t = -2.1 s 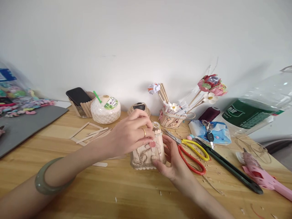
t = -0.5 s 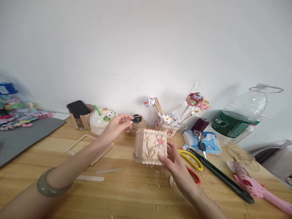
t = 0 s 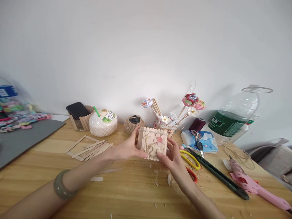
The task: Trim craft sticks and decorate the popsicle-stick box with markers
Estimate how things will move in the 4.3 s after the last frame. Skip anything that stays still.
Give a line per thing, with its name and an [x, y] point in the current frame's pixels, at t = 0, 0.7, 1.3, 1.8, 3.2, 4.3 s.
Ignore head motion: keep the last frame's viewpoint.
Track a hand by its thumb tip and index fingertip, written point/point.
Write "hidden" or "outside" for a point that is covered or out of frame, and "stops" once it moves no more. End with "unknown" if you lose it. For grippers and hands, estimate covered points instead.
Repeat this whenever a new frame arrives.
popsicle-stick box: [153, 144] [148, 141] [147, 134] [150, 140] [155, 146] [153, 141]
small pink pom-pom: [181, 147] [181, 147] [181, 147] hidden [164, 141] hidden
small blue pom-pom: [184, 146] [184, 146] hidden hidden [170, 141] hidden
left hand: [150, 157]/[142, 124] [149, 150]/[141, 125] [147, 141]/[139, 119] [150, 149]/[137, 122] [154, 159]/[141, 127] [151, 156]/[140, 125]
right hand: [159, 150]/[165, 138] [154, 166]/[154, 170] [187, 145]/[184, 148] [180, 139]/[179, 141] [168, 146]/[164, 142] [166, 146]/[165, 148]

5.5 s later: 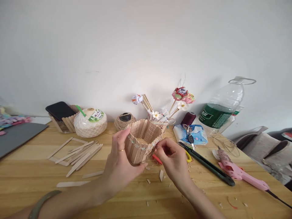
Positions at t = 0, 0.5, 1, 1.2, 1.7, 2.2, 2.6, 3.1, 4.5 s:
popsicle-stick box: [143, 142] [143, 140] [142, 141] [143, 148] [147, 163] [148, 163] [146, 162] [144, 158] [131, 171]
left hand: [141, 159]/[128, 128] [137, 152]/[134, 135] [144, 154]/[127, 127] [138, 159]/[135, 130] [135, 153]/[140, 138] [146, 160]/[149, 160] [143, 162]/[148, 158] [146, 160]/[149, 160] [129, 187]/[145, 147]
right hand: [159, 148]/[158, 154] [158, 146]/[156, 152] [163, 135]/[161, 140] [170, 131]/[164, 138] [164, 136]/[160, 146] [161, 136]/[160, 149] [157, 136]/[159, 150] [156, 136]/[158, 149] [175, 176]/[167, 170]

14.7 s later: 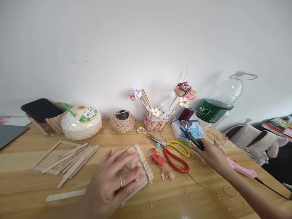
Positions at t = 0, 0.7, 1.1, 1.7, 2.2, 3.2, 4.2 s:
popsicle-stick box: [136, 170] [132, 177] [131, 177] [133, 180] [125, 194] [130, 151] [125, 151]
long dark green lighter: [193, 140] [197, 152] stops
small pink pom-pom: [171, 176] [169, 176] [152, 178] [137, 178] [132, 194] [154, 167] [168, 166]
left hand: [133, 177]/[142, 172] [120, 149]/[128, 142] [116, 191]/[140, 137] [135, 208]/[136, 144] [134, 182]/[133, 163] [135, 165]/[138, 156] [157, 162]/[164, 165]
right hand: [192, 145]/[195, 144] [173, 178]/[168, 179] [152, 172]/[151, 174] [145, 173]/[140, 176] [145, 186]/[136, 194] [153, 159]/[151, 158] [172, 171]/[163, 170]

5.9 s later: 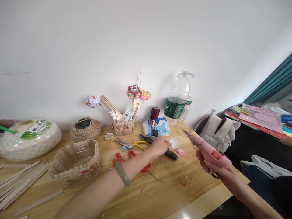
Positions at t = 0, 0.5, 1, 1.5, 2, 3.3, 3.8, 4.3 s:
pink hot glue gun: hidden [209, 143] [175, 146] [160, 140] [160, 144] hidden [160, 145] [159, 145]
small pink pom-pom: hidden hidden [135, 147] [126, 139] [126, 137] [127, 140] stops
left hand: [174, 142]/[171, 141] [159, 145]/[160, 150] [140, 146]/[137, 145] [129, 140]/[130, 136] [127, 137]/[126, 137] [129, 139]/[127, 139] stops

